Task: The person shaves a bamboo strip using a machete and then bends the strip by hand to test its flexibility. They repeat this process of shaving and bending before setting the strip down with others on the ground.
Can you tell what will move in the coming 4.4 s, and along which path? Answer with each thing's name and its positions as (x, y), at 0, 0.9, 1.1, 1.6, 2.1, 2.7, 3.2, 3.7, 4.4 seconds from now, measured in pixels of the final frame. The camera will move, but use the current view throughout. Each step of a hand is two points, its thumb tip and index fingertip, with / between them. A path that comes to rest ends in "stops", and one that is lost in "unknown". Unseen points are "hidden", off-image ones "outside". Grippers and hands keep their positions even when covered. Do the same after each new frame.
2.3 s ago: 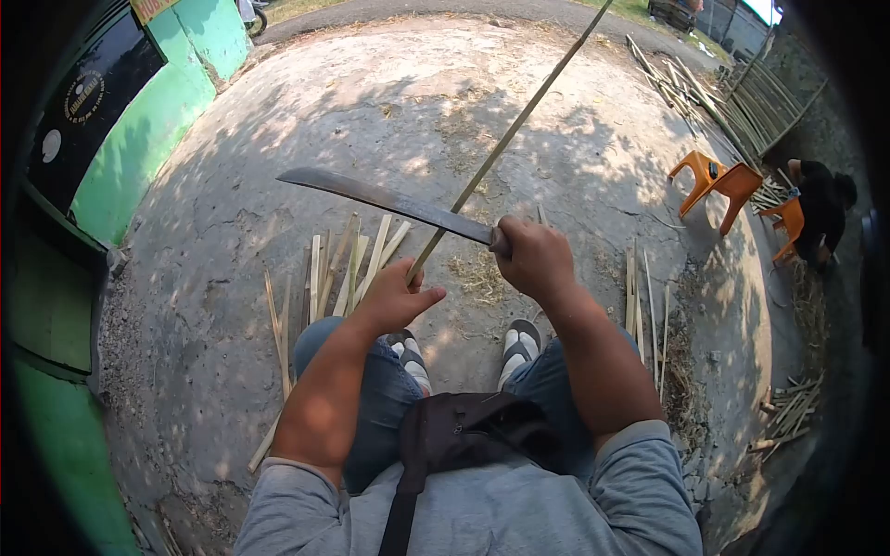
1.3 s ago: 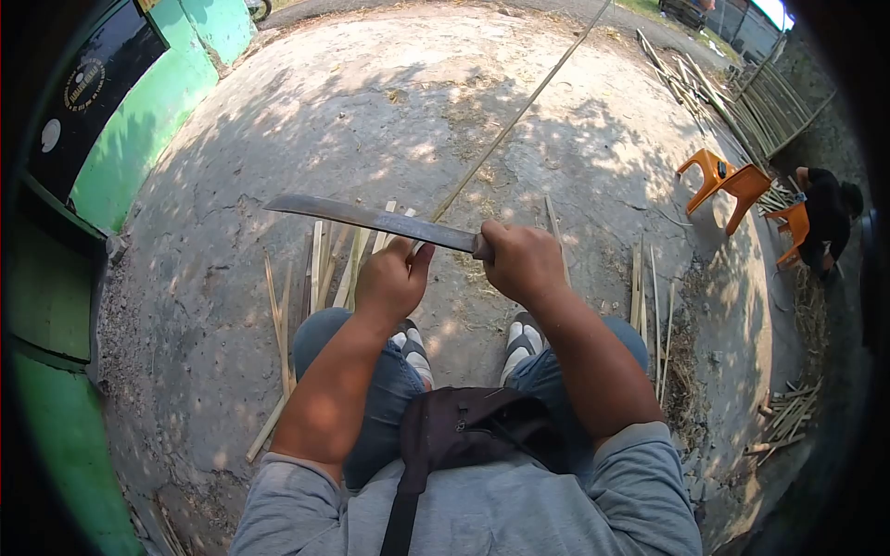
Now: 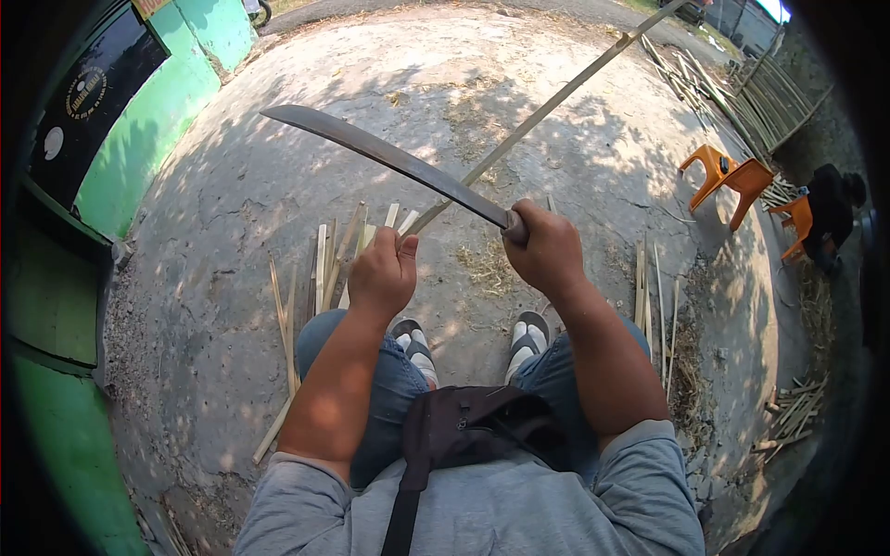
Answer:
machete: (400, 161) (392, 210) (378, 229) (373, 228) (381, 225) (389, 217) (388, 217) (398, 200) (389, 232)
long thin bamboo strip: (528, 124) (504, 129) (508, 135) (490, 123) (502, 130) (502, 129) (494, 129) (512, 144) (500, 143)
left hand: (414, 238)/(396, 246) (451, 269)/(424, 267) (457, 274)/(430, 266) (458, 274)/(430, 270) (461, 281)/(434, 274) (461, 279)/(435, 271) (460, 281)/(435, 274) stops
right hand: (505, 222)/(517, 222) (486, 242)/(492, 240) (480, 245)/(487, 242) (480, 244)/(485, 240) (481, 242)/(487, 241) (488, 241)/(493, 238) (483, 240)/(490, 235) (489, 240)/(493, 238) (484, 250)/(488, 247)

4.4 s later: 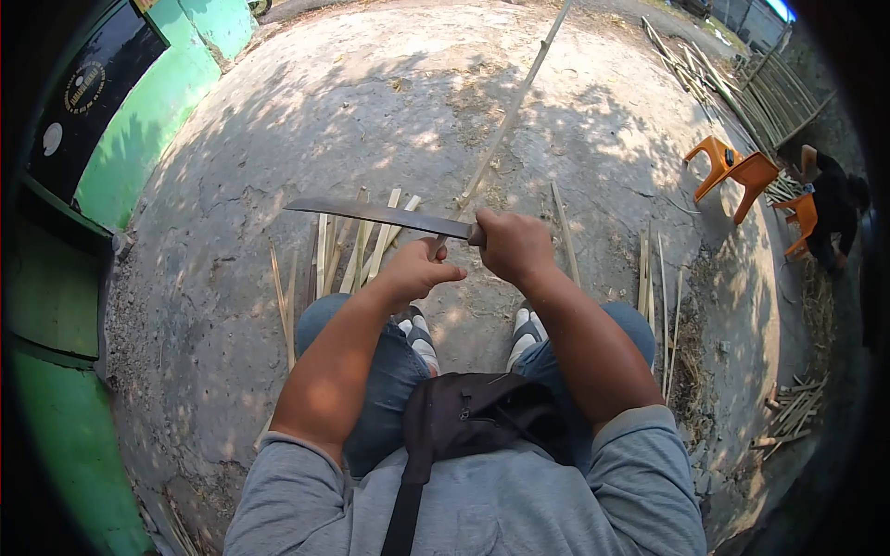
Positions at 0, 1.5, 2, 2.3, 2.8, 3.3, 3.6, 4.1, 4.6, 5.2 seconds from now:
machete: (389, 215) (399, 186) (396, 180) (395, 172) (402, 153) (382, 174) (383, 179) (377, 195) (378, 195) (411, 120)
long thin bamboo strip: (503, 125) (473, 117) (472, 114) (471, 113) (476, 111) (459, 116) (467, 118) (459, 118) (475, 125) (516, 137)
left hand: (467, 269)/(443, 259) (450, 256)/(429, 246) (420, 227)/(425, 240) (420, 224)/(425, 240) (415, 216)/(420, 233) (422, 226)/(422, 240) (425, 236)/(420, 244) (434, 229)/(410, 245) (420, 217)/(405, 238) (435, 228)/(417, 243)
right hand: (486, 234)/(491, 231) (471, 231)/(497, 220) (477, 226)/(502, 212) (476, 223)/(500, 211) (478, 211)/(498, 224) (469, 229)/(494, 215) (472, 228)/(496, 207) (462, 238)/(488, 222) (460, 237)/(488, 225) (465, 211)/(489, 207)

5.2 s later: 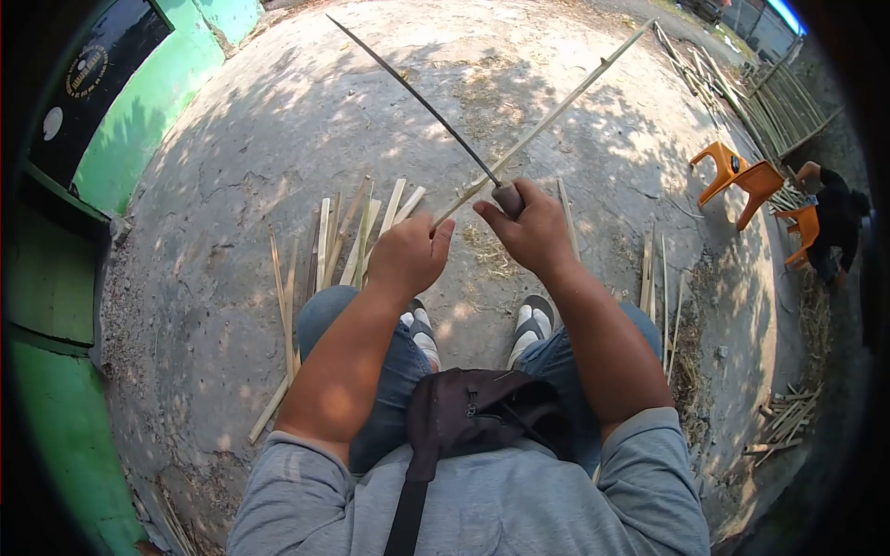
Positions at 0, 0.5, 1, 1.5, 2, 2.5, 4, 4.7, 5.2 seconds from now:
machete: (428, 108) (421, 138) (399, 156) (434, 127) (467, 112) (405, 183) (408, 176) (409, 180) (530, 123)
long thin bamboo strip: (535, 132) (573, 188) (555, 191) (565, 173) (542, 146) (522, 121) (529, 131) (519, 130) (509, 146)
left hand: (448, 221)/(428, 235) (468, 242)/(448, 250) (464, 243)/(443, 254) (456, 243)/(439, 256) (461, 235)/(442, 252) (463, 257)/(434, 250) (446, 219)/(431, 234) (445, 220)/(431, 236) (427, 234)/(413, 247)
right hand: (481, 205)/(505, 202) (484, 223)/(505, 209) (486, 223)/(500, 207) (520, 191)/(532, 184) (530, 199)/(550, 197) (504, 215)/(509, 213) (504, 209)/(516, 208) (503, 209)/(510, 212) (566, 190)/(568, 186)

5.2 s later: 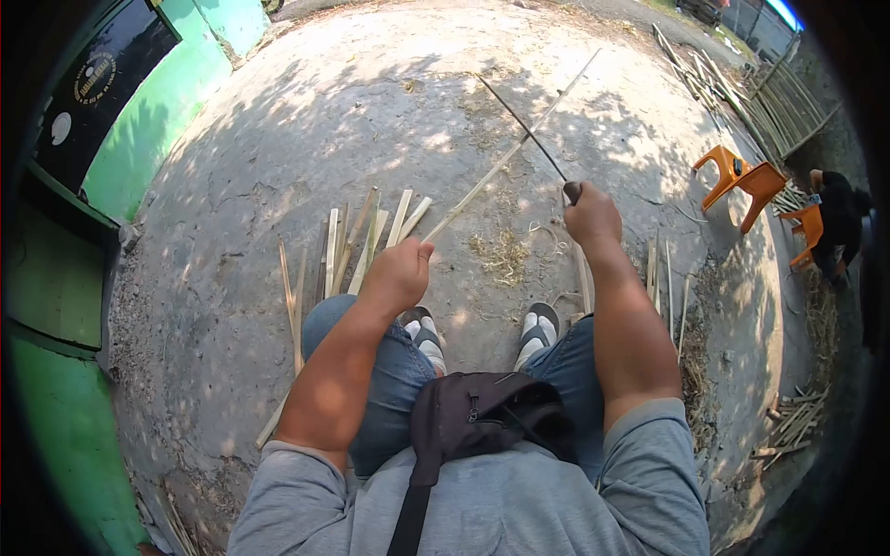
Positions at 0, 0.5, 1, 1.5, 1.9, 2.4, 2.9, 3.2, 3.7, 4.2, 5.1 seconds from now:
machete: (530, 133) (401, 211) (415, 192) (420, 198) (422, 199) (405, 208) (422, 193) (407, 197) (411, 188) (410, 149) (661, 77)
long thin bamboo strip: (509, 156) (532, 135) (536, 146) (537, 166) (536, 165) (534, 161) (538, 164) (537, 147) (522, 137) (543, 121) (613, 140)
left hand: (432, 242)/(418, 255) (444, 232)/(430, 244) (452, 234)/(438, 245) (456, 238)/(440, 248) (454, 237)/(440, 246) (452, 241)/(437, 250) (452, 243)/(437, 253) (457, 237)/(447, 249) (451, 231)/(442, 244) (444, 227)/(430, 236) (470, 241)/(458, 236)
right hand: (566, 197)/(568, 194) (490, 229)/(496, 229) (502, 220)/(510, 222) (505, 222)/(506, 225) (504, 221)/(509, 224) (493, 233)/(494, 235) (503, 227)/(506, 231) (493, 226)/(495, 228) (498, 219)/(508, 218) (508, 214)/(514, 207) (579, 147)/(584, 150)

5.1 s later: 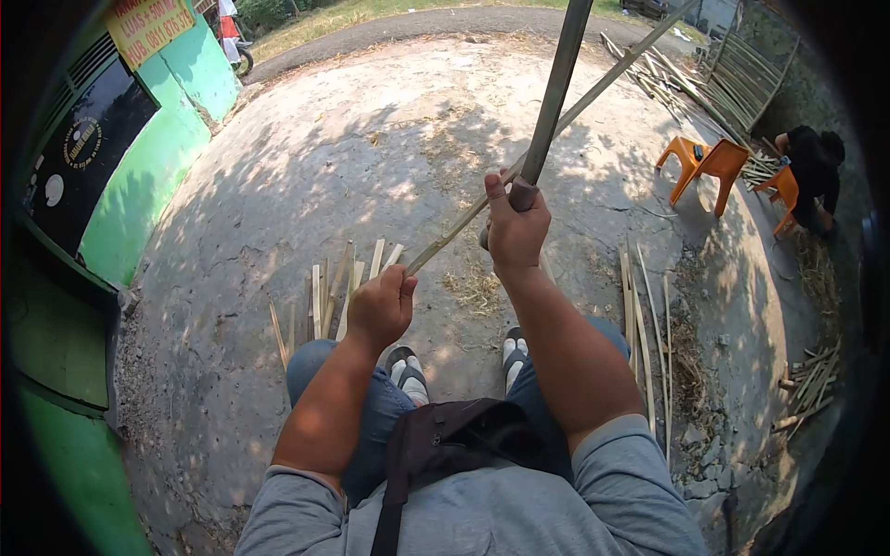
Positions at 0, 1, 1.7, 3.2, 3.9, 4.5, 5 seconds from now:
machete: (556, 90) (475, 79) (345, 235) (367, 222) (432, 149) (367, 216) (359, 232)
long thin bamboo strip: (523, 161) (557, 106) (460, 180) (445, 194) (441, 201) (449, 205) (441, 201)
left hand: (411, 277)/(402, 274) (455, 225)/(443, 224) (391, 280)/(368, 285) (385, 255)/(367, 276) (384, 258)/(369, 278) (393, 260)/(379, 276) (387, 257)/(375, 275)
right hand: (490, 177)/(500, 178) (477, 205)/(489, 201) (424, 269)/(434, 266) (457, 231)/(467, 232) (491, 207)/(500, 210) (453, 236)/(463, 237) (444, 244)/(455, 244)

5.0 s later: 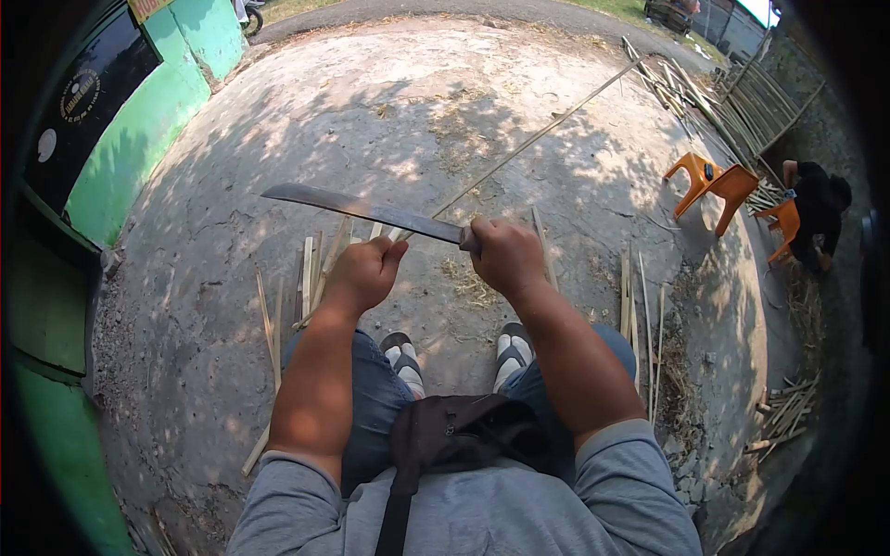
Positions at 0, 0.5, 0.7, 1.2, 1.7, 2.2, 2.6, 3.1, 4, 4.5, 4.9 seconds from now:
machete: (374, 211) (383, 205) (397, 184) (401, 209) (393, 212) (404, 182) (442, 141) (423, 159) (460, 136) (421, 175) (395, 197)
long thin bamboo strip: (470, 188) (465, 184) (464, 179) (453, 201) (462, 195) (470, 180) (458, 174) (475, 163) (472, 164) (460, 185) (468, 182)
left hand: (404, 243)/(387, 260) (401, 241)/(383, 259) (393, 241)/(376, 261) (399, 245)/(378, 263) (402, 243)/(383, 260) (399, 239)/(384, 256) (389, 236)/(370, 254) (389, 241)/(377, 260) (391, 230)/(371, 252) (393, 236)/(373, 255) (393, 237)/(375, 253)
right hand: (468, 235)/(479, 237) (481, 231)/(492, 235) (494, 223)/(503, 224) (488, 237)/(493, 238) (482, 234)/(492, 239) (495, 224)/(507, 228) (515, 207)/(523, 214) (520, 204)/(531, 212) (530, 204)/(542, 210) (504, 217)/(513, 222) (495, 218)/(506, 221)

